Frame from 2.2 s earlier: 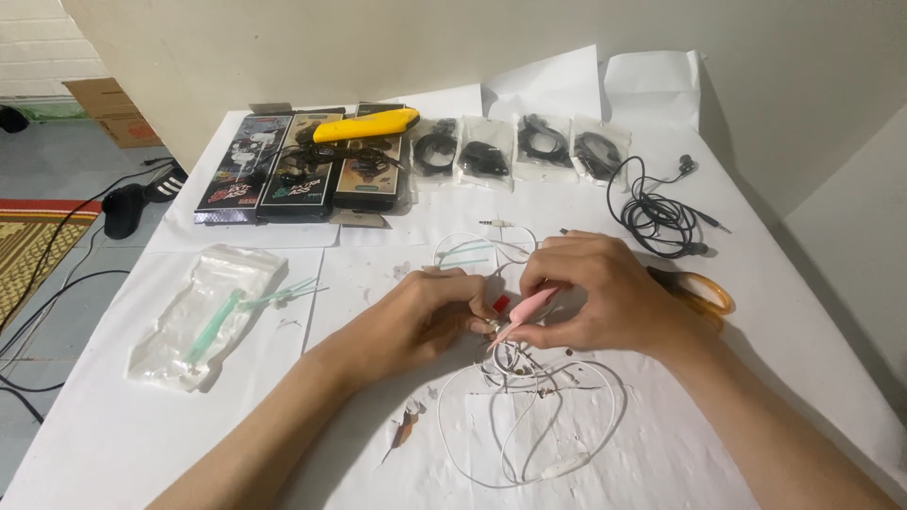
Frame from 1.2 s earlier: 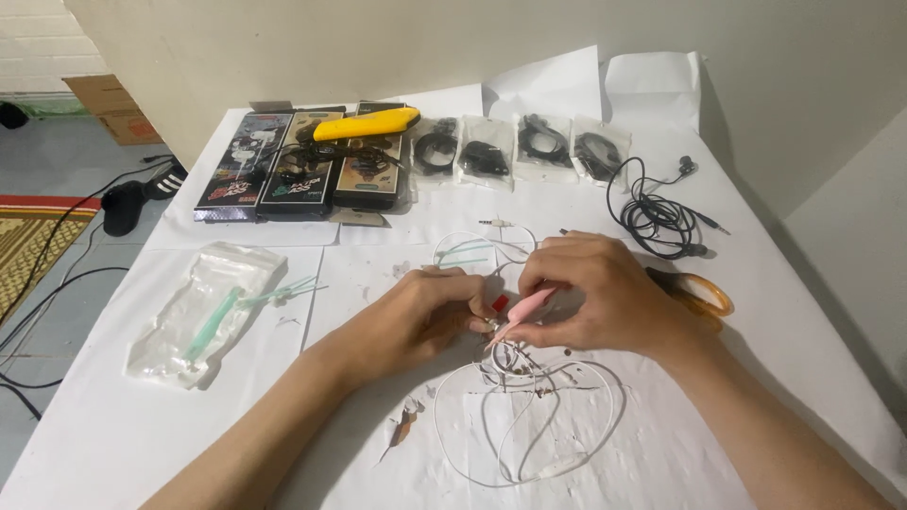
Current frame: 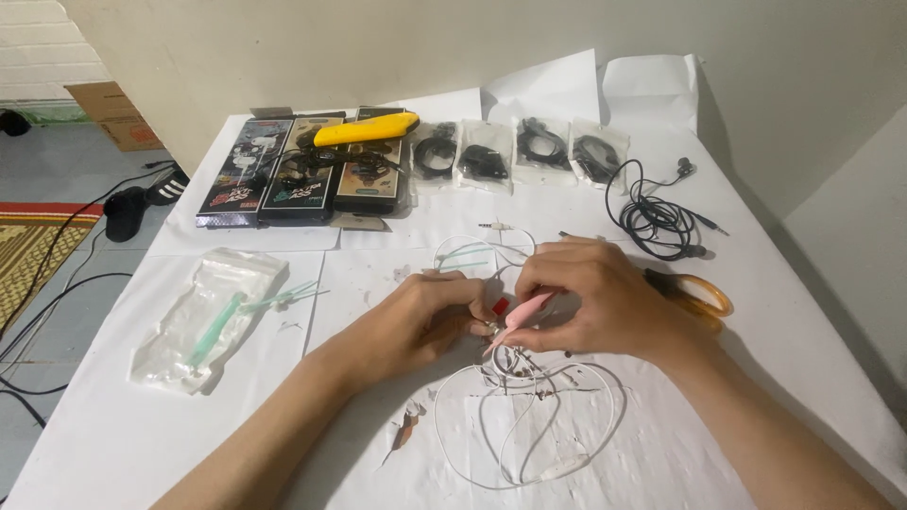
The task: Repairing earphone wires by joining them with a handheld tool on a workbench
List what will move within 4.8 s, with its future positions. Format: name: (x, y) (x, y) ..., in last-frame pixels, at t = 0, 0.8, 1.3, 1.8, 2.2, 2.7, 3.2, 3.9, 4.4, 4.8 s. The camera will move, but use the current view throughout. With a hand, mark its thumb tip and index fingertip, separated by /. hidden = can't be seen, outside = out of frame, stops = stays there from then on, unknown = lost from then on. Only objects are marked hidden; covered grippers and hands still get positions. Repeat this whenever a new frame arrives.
pink craft knife: (523, 312) (526, 309) (526, 305) (539, 287) (534, 293) (525, 296) (514, 308) (538, 281) (560, 295) (564, 288)
white wired earphones: (512, 378) (513, 378) (512, 378) (509, 370) (505, 370) (508, 376) (512, 368) (501, 361) (476, 354) (478, 360)
left hand: (481, 324)/(480, 331) (482, 322)/(480, 333) (479, 321)/(481, 325) (438, 278)/(441, 270) (360, 221)/(359, 216) (434, 252)/(449, 235) (486, 313)/(490, 308) (478, 293)/(480, 284) (477, 317)/(484, 293) (489, 306)/(510, 285)
right hand: (505, 338)/(521, 312) (512, 331)/(528, 307) (509, 328)/(530, 302) (517, 309)/(543, 288) (509, 318)/(535, 294) (502, 316)/(531, 294) (489, 330)/(514, 304) (548, 302)/(537, 297) (579, 300)/(539, 293) (571, 295)/(561, 287)

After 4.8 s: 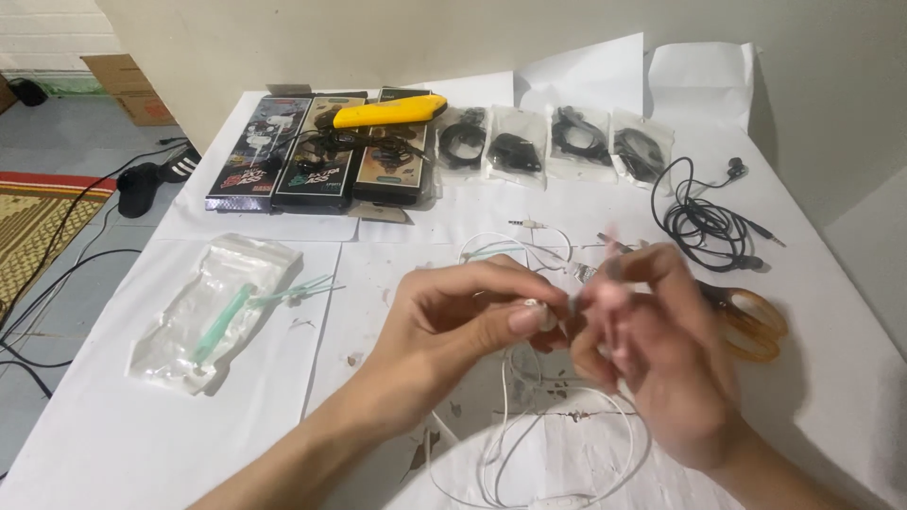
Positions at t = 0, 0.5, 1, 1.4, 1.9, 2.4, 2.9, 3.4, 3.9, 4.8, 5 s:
pink craft knife: (612, 300) (561, 310) (563, 323) (553, 322) (556, 320) (563, 314) (562, 334) (562, 336) (555, 335) (561, 334) (565, 335)
white wired earphones: (522, 385) (542, 390) (541, 385) (538, 387) (542, 388) stops
left hand: (536, 322)/(561, 299) (544, 356)/(544, 311) (539, 355)/(549, 323) (531, 348)/(542, 320) (531, 345)/(545, 323) (527, 345)/(541, 317) (520, 359)/(530, 340) (529, 359)/(532, 351) (528, 360)/(529, 347) (532, 354)/(535, 346) (542, 356)/(547, 356)
right hand: (622, 309)/(607, 298) (562, 328)/(538, 309) (549, 322)/(550, 330) (542, 322)/(551, 330) (542, 320)/(550, 330) (543, 324)/(550, 326) (537, 359)/(554, 339) (541, 361)/(550, 338) (546, 360)/(547, 342) (544, 359)/(561, 341) (539, 368)/(554, 333)

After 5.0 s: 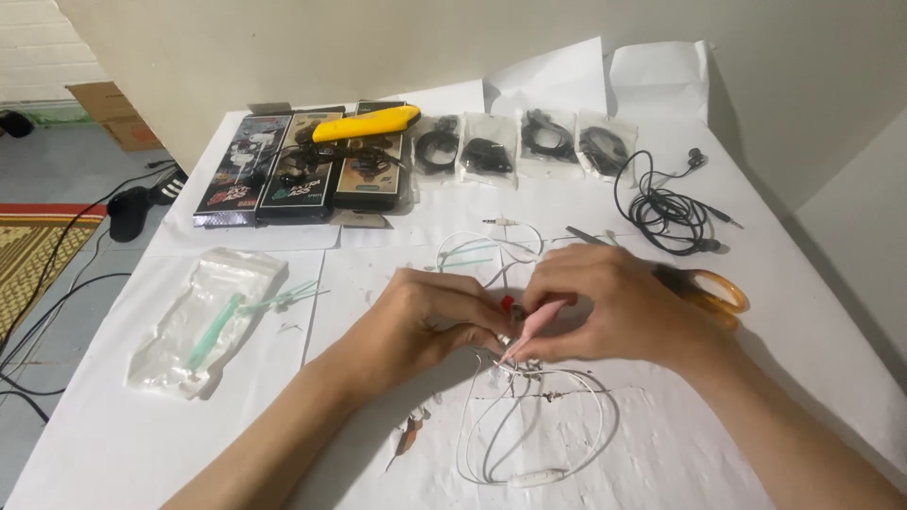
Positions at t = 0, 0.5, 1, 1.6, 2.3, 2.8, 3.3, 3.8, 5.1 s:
left hand: (513, 342)/(516, 342) (505, 323)/(509, 312) (507, 329)/(505, 313) (507, 331)/(507, 320) (508, 325)/(510, 309) (509, 328)/(513, 318) (512, 334)/(512, 320) (509, 328)/(509, 314) (502, 321)/(508, 309)
right hand: (514, 356)/(526, 322) (507, 350)/(530, 316) (510, 351)/(538, 319) (513, 343)/(544, 315) (514, 346)/(539, 316) (506, 353)/(534, 325) (508, 353)/(535, 323) (509, 347)/(536, 319) (517, 335)/(545, 308)

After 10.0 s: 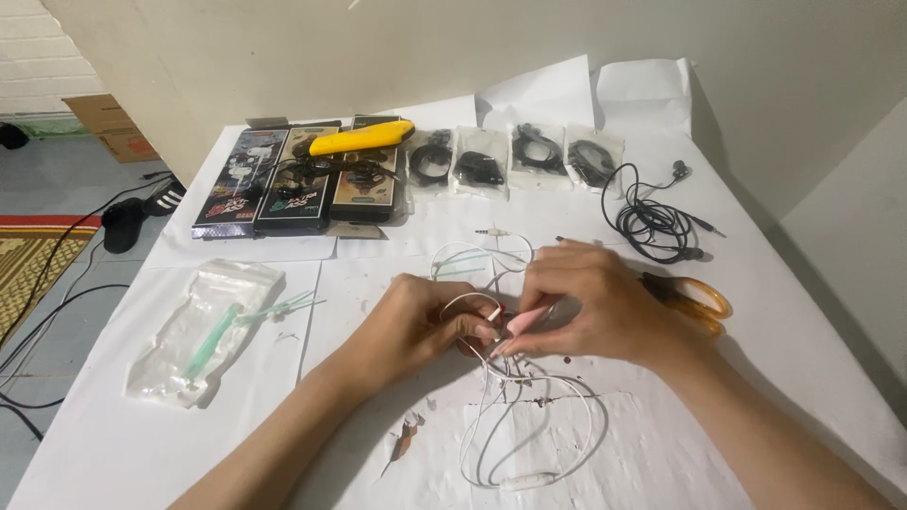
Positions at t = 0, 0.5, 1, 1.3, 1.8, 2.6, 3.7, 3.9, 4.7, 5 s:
pink craft knife: (524, 320) (527, 317) (527, 318) (524, 321) (564, 266) (527, 297) (518, 306) (513, 313) (516, 305) (522, 299)
left hand: (499, 324)/(495, 326) (494, 324)/(491, 323) (497, 326)/(494, 323) (499, 329)/(494, 326) (492, 318)/(491, 299) (483, 315)/(452, 311) (492, 328)/(469, 305) (489, 315)/(469, 295) (492, 317)/(474, 295) (487, 309)/(473, 290)
right hand: (500, 349)/(526, 322) (501, 346)/(534, 321) (503, 348)/(533, 323) (502, 349)/(529, 329) (534, 287)/(551, 286) (509, 311)/(518, 302) (511, 323)/(508, 320) (497, 335)/(497, 330) (508, 320)/(511, 313) (504, 316)/(509, 308)

